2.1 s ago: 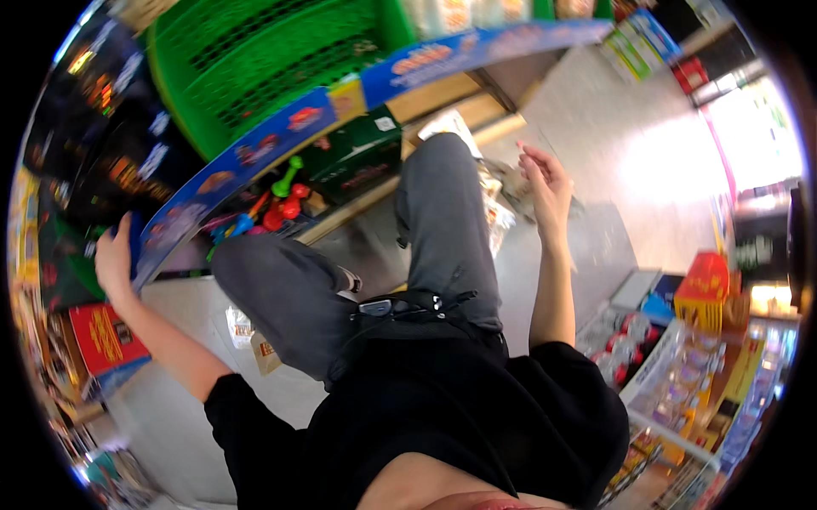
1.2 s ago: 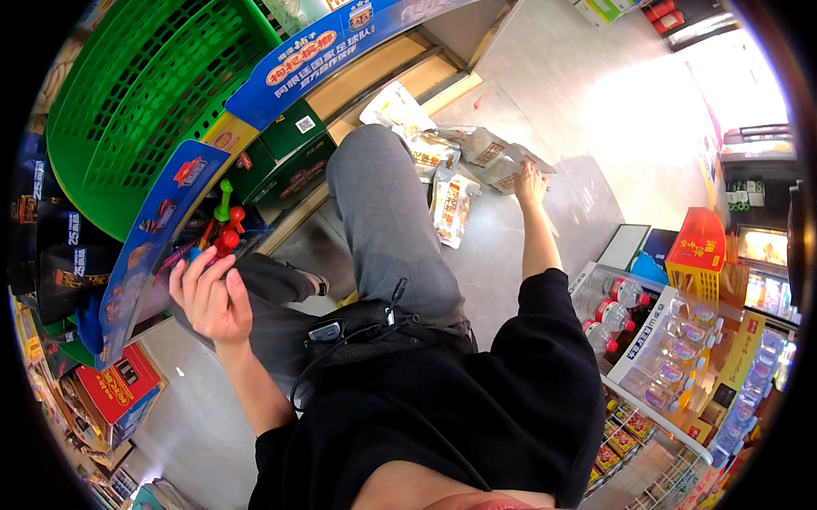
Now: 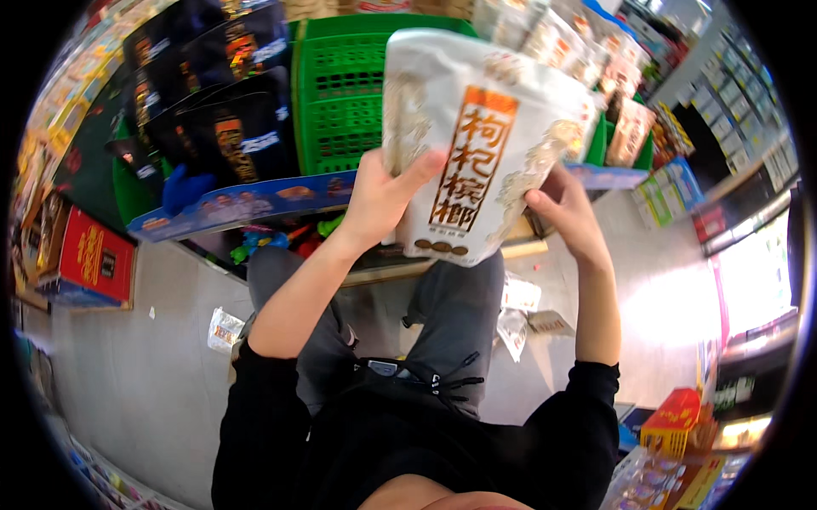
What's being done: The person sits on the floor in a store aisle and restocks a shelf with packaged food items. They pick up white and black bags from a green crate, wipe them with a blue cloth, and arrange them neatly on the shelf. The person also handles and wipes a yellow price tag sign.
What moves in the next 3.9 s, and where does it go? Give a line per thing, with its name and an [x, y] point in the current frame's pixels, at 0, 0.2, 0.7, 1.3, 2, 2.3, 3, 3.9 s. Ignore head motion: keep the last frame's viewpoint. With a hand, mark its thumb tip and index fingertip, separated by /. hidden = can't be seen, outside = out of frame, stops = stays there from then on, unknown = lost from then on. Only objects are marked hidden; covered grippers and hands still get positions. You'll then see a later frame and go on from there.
white betel nut pouch: [472, 150] [437, 38] outside [356, 9] [356, 9] [356, 9] [356, 9] [345, 4]
white betel nut pouch: [549, 324] [549, 324] hidden hidden [546, 315] [544, 321] [556, 150] outside
left hand: [441, 158]/[442, 143] [415, 18]/[401, 10] outside [392, 37]/[388, 0] [501, 303]/[511, 295] [514, 302]/[525, 291] [535, 97]/[540, 84] outside
right hand: [526, 189]/[521, 150] [496, 66]/[485, 71] outside/[400, 2] [563, 257]/[570, 247] [558, 322]/[573, 312] [555, 320]/[560, 318] [609, 151]/[616, 124] outside

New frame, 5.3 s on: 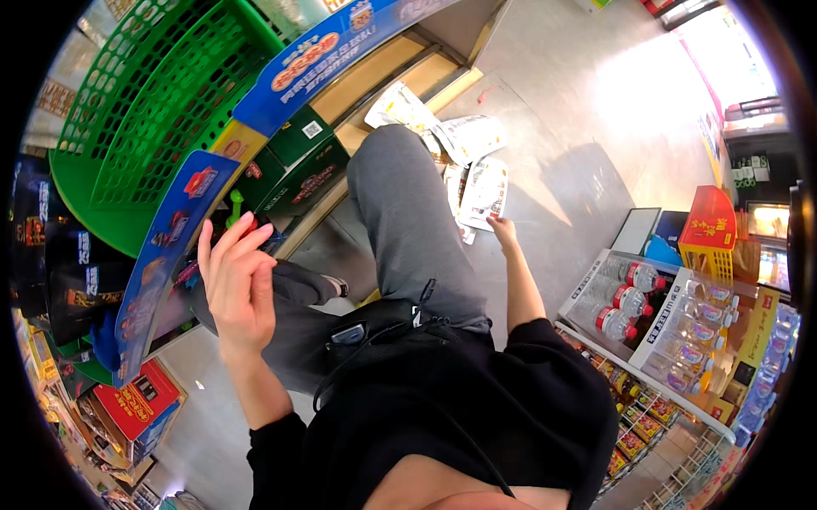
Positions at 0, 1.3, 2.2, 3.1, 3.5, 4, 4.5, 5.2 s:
white betel nut pouch: [484, 194] [480, 190] [39, 146] [65, 106] [91, 105] [90, 101] [71, 120] [71, 120]
white betel nut pouch: [470, 136] hidden [512, 173] hidden outside [137, 20] [136, 30] [136, 30]
left hand: [267, 257]/[267, 257] [408, 233]/[412, 204] unknown
right hand: [485, 217]/[490, 220] [551, 168]/[534, 169] [538, 162]/[543, 157] unknown

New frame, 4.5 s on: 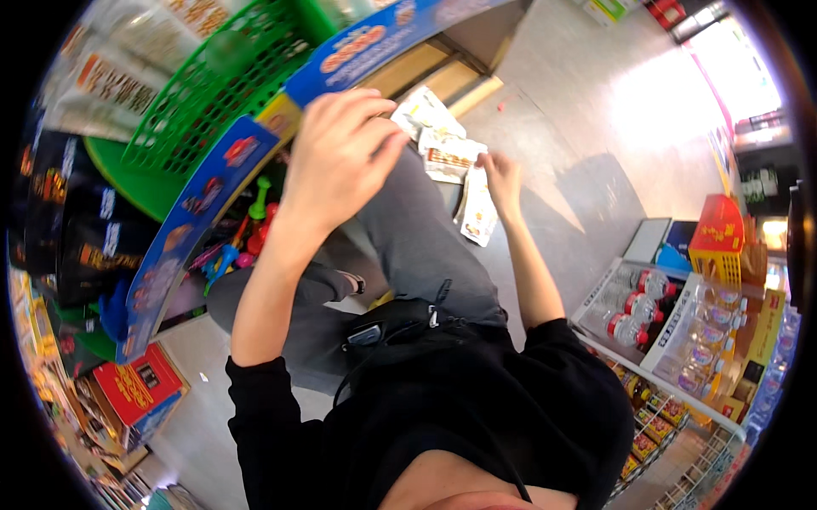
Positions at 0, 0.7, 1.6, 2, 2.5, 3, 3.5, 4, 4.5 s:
white betel nut pouch: [477, 207] [481, 213] [467, 131] [475, 102] [493, 122] [146, 121] [145, 157] [165, 146] [165, 146]
white betel nut pouch: [449, 156] [449, 156] [467, 169] [470, 186] [474, 208] [544, 42] [237, 0] [216, 66] [217, 69]
left hand: [400, 137]/[394, 128] [480, 159]/[473, 149] [454, 129]/[443, 133] [457, 110]/[448, 113] [469, 136]/[478, 121] [108, 142]/[93, 123] [119, 150]/[114, 144] [149, 102]/[107, 62] [163, 83]/[124, 53]
right hand: [481, 156]/[481, 162] [480, 230]/[475, 234] [482, 165]/[482, 165] [435, 160]/[438, 141] [477, 189]/[487, 189] [618, 59]/[611, 36] outside [222, 34]/[214, 41] [480, 56]/[474, 59]

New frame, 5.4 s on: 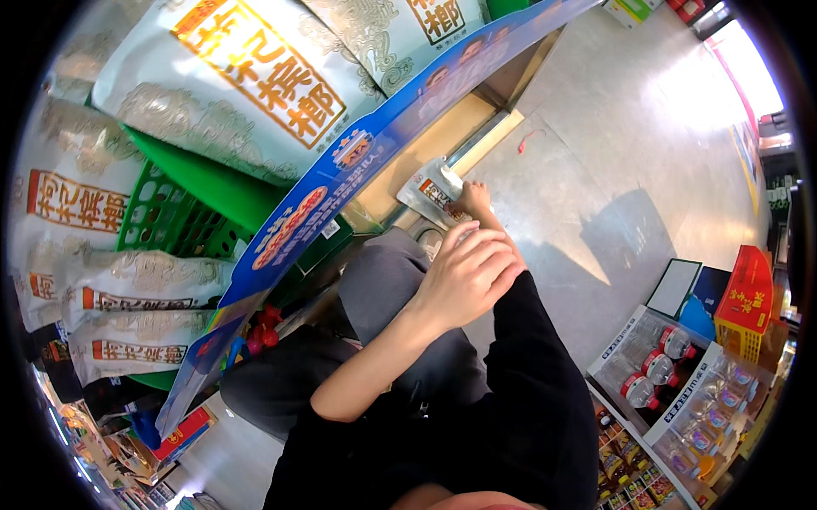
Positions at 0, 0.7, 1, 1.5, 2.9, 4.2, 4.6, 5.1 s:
white betel nut pouch: [134, 348] [134, 348] [134, 348] [121, 378] [128, 401] stops
white betel nut pouch: [147, 286] [147, 286] [147, 286] [163, 309] [121, 328] stops
white betel nut pouch: [437, 194] [474, 388] [93, 161] [70, 143] [299, 342] [295, 414] [266, 401] [295, 407]
blue cloth: [144, 428] [144, 428] [144, 428] [144, 428] [144, 428] hidden [367, 445] [263, 266]
left hand: [515, 270]/[511, 259] [420, 403]/[419, 361] unknown
right hand: [446, 209]/[462, 187] [510, 377]/[523, 328] [320, 395]/[310, 94] [80, 219]/[69, 129] [356, 403]/[348, 335] [370, 397]/[341, 364] [419, 412]/[390, 359] [238, 395]/[192, 392]

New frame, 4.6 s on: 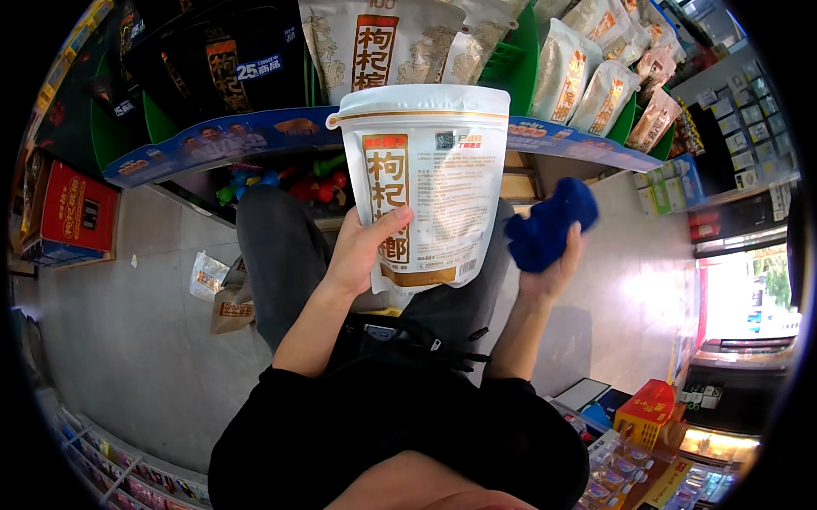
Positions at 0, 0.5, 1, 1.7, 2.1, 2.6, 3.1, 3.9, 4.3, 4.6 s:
white betel nut pouch: [377, 46] [377, 46] [377, 46] [377, 46] [377, 46] [377, 46] [326, 40] [381, 46] stops
white betel nut pouch: [475, 43] [475, 43] [475, 43] [475, 43] [475, 43] [475, 43] [483, 67] hidden hidden hidden
white betel nut pouch: [421, 189] [420, 217] [382, 166] [456, 233] [506, 296] [641, 88] [595, 35] [510, 64] stops
blue cloth: [551, 226] [449, 135] [404, 286] hidden hidden [410, 52] [413, 75] [457, 67] [487, 244] [461, 258]
left hand: [410, 212]/[420, 193] [416, 227]/[411, 197] [356, 188]/[361, 164] [413, 210]/[447, 209] [473, 239]/[496, 239] [462, 29]/outside [461, 54]/[454, 14] [494, 77]/[463, 7] [503, 247]/[499, 200] [302, 245]/[292, 228]
right hand: [570, 229]/[565, 202] [451, 156]/[463, 117] [417, 297]/[403, 274] [493, 213]/[495, 179] [562, 234]/[525, 233] [683, 132]/[685, 116] [636, 67]/[640, 55] [587, 113]/[608, 103] [522, 236]/[493, 187] [509, 238]/[485, 212]

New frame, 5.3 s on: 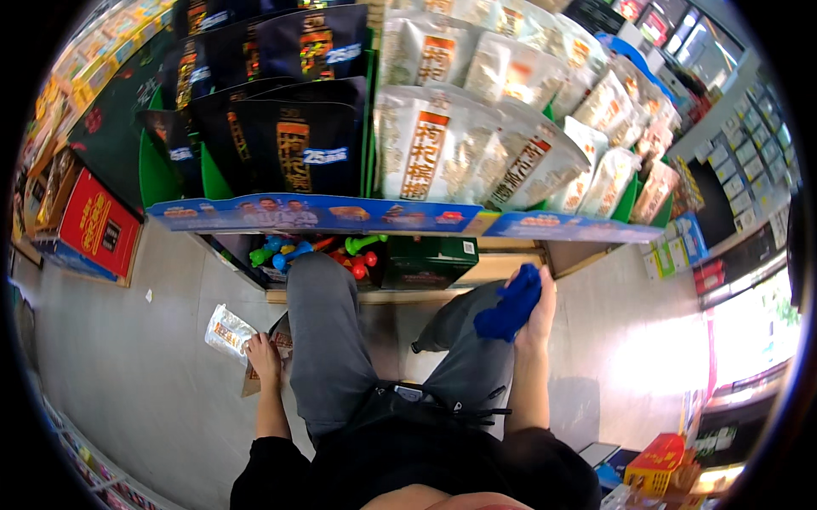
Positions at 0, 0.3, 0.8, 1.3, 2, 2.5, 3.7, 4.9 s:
white betel nut pouch: [504, 19] [504, 19] [504, 19] [504, 19] [504, 19] hidden [509, 35] [482, 20]
white betel nut pouch: [277, 337] [265, 332] [227, 281] [564, 227] [634, 18] [506, 14] [462, 11] [436, 12]
blue cloth: [509, 305] [587, 232] [568, 213] stops
left hand: [271, 343]/[266, 338] [269, 343]/[263, 339] [193, 330]/[184, 323] [495, 174]/[503, 138] [527, 2]/outside [531, 54]/[473, 59] outside outside
right hand: [550, 269]/[525, 271] [621, 220]/[613, 214] [555, 186]/[559, 187] [615, 186]/[617, 168] [672, 28]/[667, 20] [531, 14]/[525, 18] [523, 8]/outside outside

